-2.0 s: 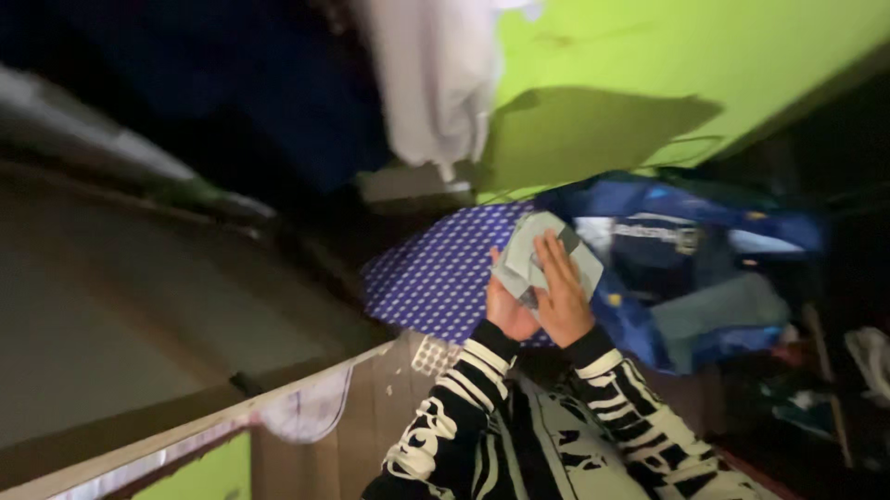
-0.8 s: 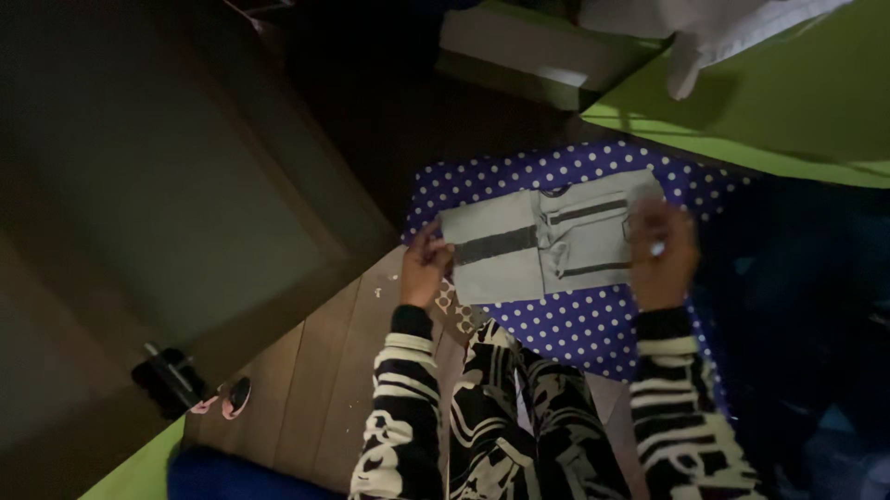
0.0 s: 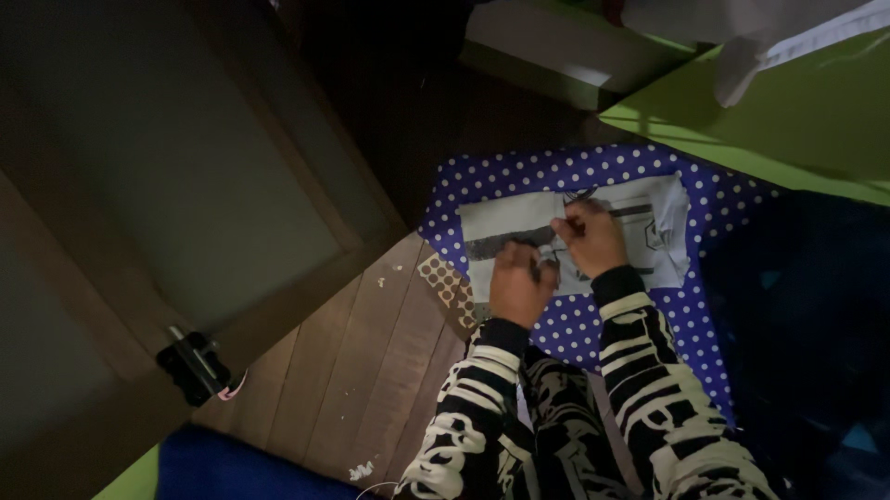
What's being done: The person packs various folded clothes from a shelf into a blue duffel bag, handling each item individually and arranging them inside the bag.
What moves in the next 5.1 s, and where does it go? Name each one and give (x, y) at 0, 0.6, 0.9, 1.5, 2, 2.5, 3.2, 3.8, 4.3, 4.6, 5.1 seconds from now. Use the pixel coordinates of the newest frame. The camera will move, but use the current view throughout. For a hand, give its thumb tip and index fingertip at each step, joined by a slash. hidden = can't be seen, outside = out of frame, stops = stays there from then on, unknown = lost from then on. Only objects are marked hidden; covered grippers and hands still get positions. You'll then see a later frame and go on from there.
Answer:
grey shirt with dark stripe: (573, 239) (579, 234) (588, 228) (615, 228) (635, 236) (840, 370) outside outside outside outside outside
left hand: (544, 266)/(534, 261) (553, 264)/(546, 254) (528, 278)/(528, 262) (574, 261)/(573, 224) (609, 277)/(576, 213) (630, 254)/(666, 269) (857, 379)/(865, 393) (821, 276)/(811, 269) (859, 300)/outside (876, 360)/outside outside
right hand: (553, 224)/(565, 221) (568, 230)/(555, 233) (562, 222)/(575, 207) (649, 225)/(703, 196) (632, 217)/(653, 212) (679, 370)/(674, 335) outside (889, 337)/outside (845, 334)/(881, 308) outside outside

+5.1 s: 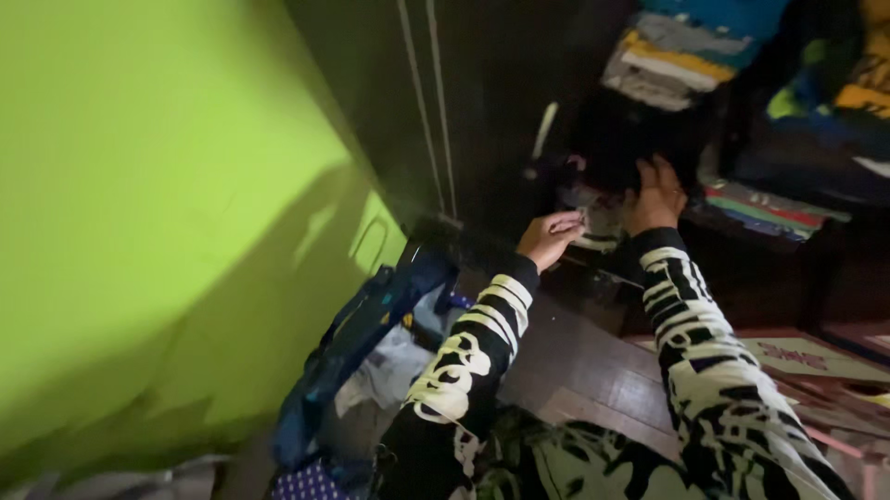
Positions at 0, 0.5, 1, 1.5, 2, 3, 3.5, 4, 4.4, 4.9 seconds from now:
black shirt with pink print: (619, 150) (621, 156) (486, 323) outside outside outside outside outside stops
left hand: (581, 231)/(579, 217) (573, 199)/(585, 200) (467, 348)/(479, 322) outside outside outside outside outside outside outside
right hand: (621, 196)/(638, 165) (617, 207)/(614, 189) (526, 313)/(534, 274) outside/(354, 497) outside/(362, 473) outside (364, 480)/(356, 449) outside/(341, 492) outside/(340, 491) outside/(339, 492)

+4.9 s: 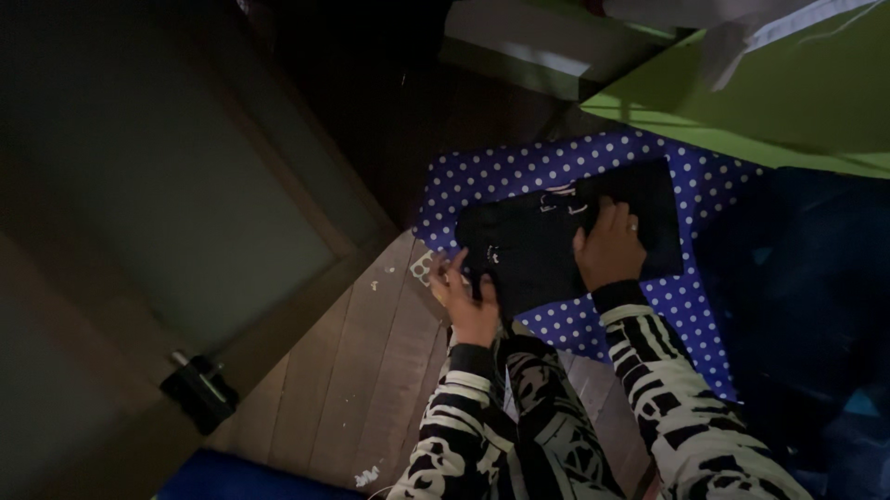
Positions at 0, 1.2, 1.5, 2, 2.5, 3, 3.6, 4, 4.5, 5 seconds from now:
black shirt with pink print: (566, 236) (520, 261) (517, 256) (517, 245) (583, 296) (878, 413) (798, 289) (735, 279) (719, 281) (693, 264)
left hand: (484, 280)/(466, 251) (445, 281)/(444, 268) (455, 282)/(454, 273) (486, 279)/(472, 261) (540, 264)/(523, 244) (848, 366)/(839, 340) (732, 265)/(725, 253) (678, 245)/(648, 206) (763, 350)/(741, 306) (744, 335)/(757, 345)
right hand: (579, 231)/(606, 201) (471, 274)/(470, 240) (474, 270)/(477, 234) (509, 273)/(518, 212) (592, 298)/(592, 256) (882, 388)/(838, 366) (818, 265)/(785, 289) (751, 268)/(743, 274) (680, 244)/(692, 226) (659, 250)/(670, 227)

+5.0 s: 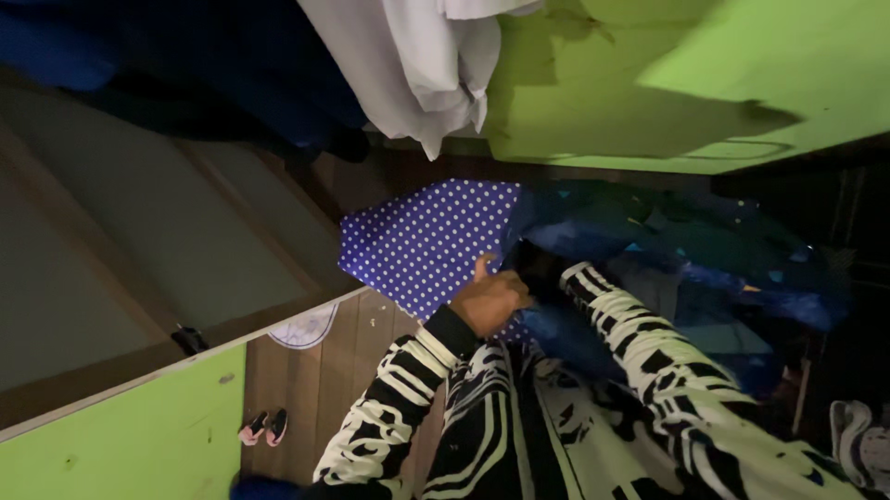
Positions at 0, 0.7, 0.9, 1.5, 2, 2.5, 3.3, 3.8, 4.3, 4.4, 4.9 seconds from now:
black shirt with pink print: (540, 267) (558, 286) (561, 278) (553, 269) (571, 252) (586, 217) stops
left hand: (508, 304)/(526, 310) (536, 330)/(524, 298) (528, 287)/(553, 243) (526, 293)/(558, 232) (541, 279)/(587, 221) (569, 268)/(573, 243) outside outside outside outside outside
right hand: (523, 262)/(531, 242) (572, 246)/(585, 223) (569, 230)/(582, 205) (546, 258)/(539, 232) (546, 260)/(542, 223) (608, 308)/(628, 276) outside outside outside outside outside

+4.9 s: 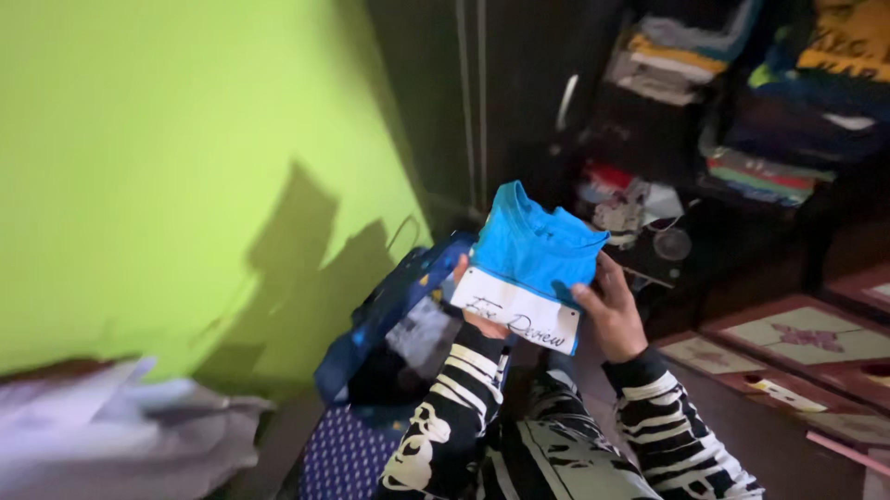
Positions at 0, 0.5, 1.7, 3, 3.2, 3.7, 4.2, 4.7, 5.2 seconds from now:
turquoise T-shirt with white panel: (531, 271) (478, 368) (450, 413) outside (330, 495) (346, 462) (353, 464) (338, 471) (369, 486)
left hand: (483, 252)/(518, 242) (435, 349)/(468, 342) (410, 381)/(433, 380) outside/(304, 495) outside/(281, 496) (349, 494)/(343, 467) (352, 457)/(340, 439) (302, 457)/(305, 447) outside/(403, 499)
right hand: (580, 285)/(593, 248) (515, 354)/(524, 330) (481, 418)/(487, 406) outside (426, 480)/outside (422, 480)/(430, 432) (420, 498)/(431, 456) (424, 490)/(435, 467) (429, 472)/(430, 464)

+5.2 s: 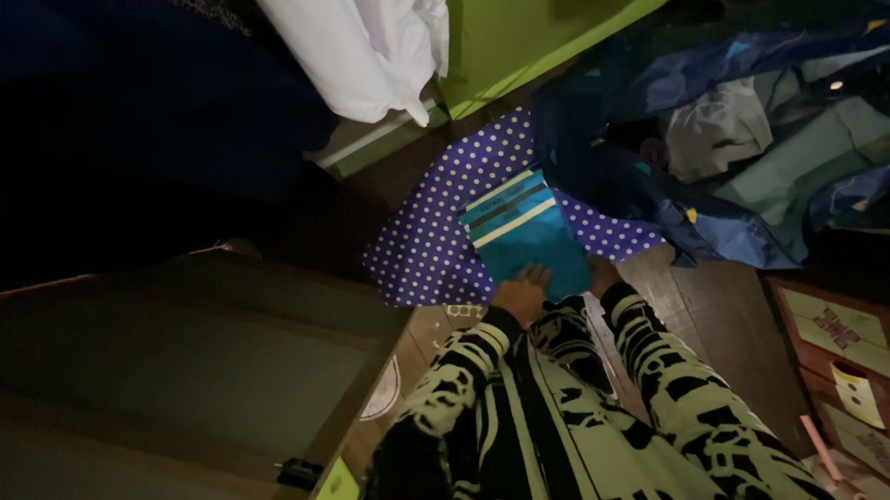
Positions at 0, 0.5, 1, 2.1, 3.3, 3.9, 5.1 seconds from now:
turquoise T-shirt with white panel: (526, 239) (513, 228) (538, 291) (692, 159) (625, 138) (617, 139) (606, 135)
left hand: (541, 303)/(546, 269) (527, 295)/(547, 248) (536, 280)/(556, 258) (666, 130)/(652, 122) (583, 169)/(587, 114) (573, 154)/(564, 97) (582, 129)/(570, 84)
right hand: (570, 259)/(567, 252) (559, 263)/(551, 255) (563, 294)/(552, 259) (753, 121)/(747, 94) (640, 107)/(638, 104) (628, 104)/(621, 103) (620, 85)/(627, 57)

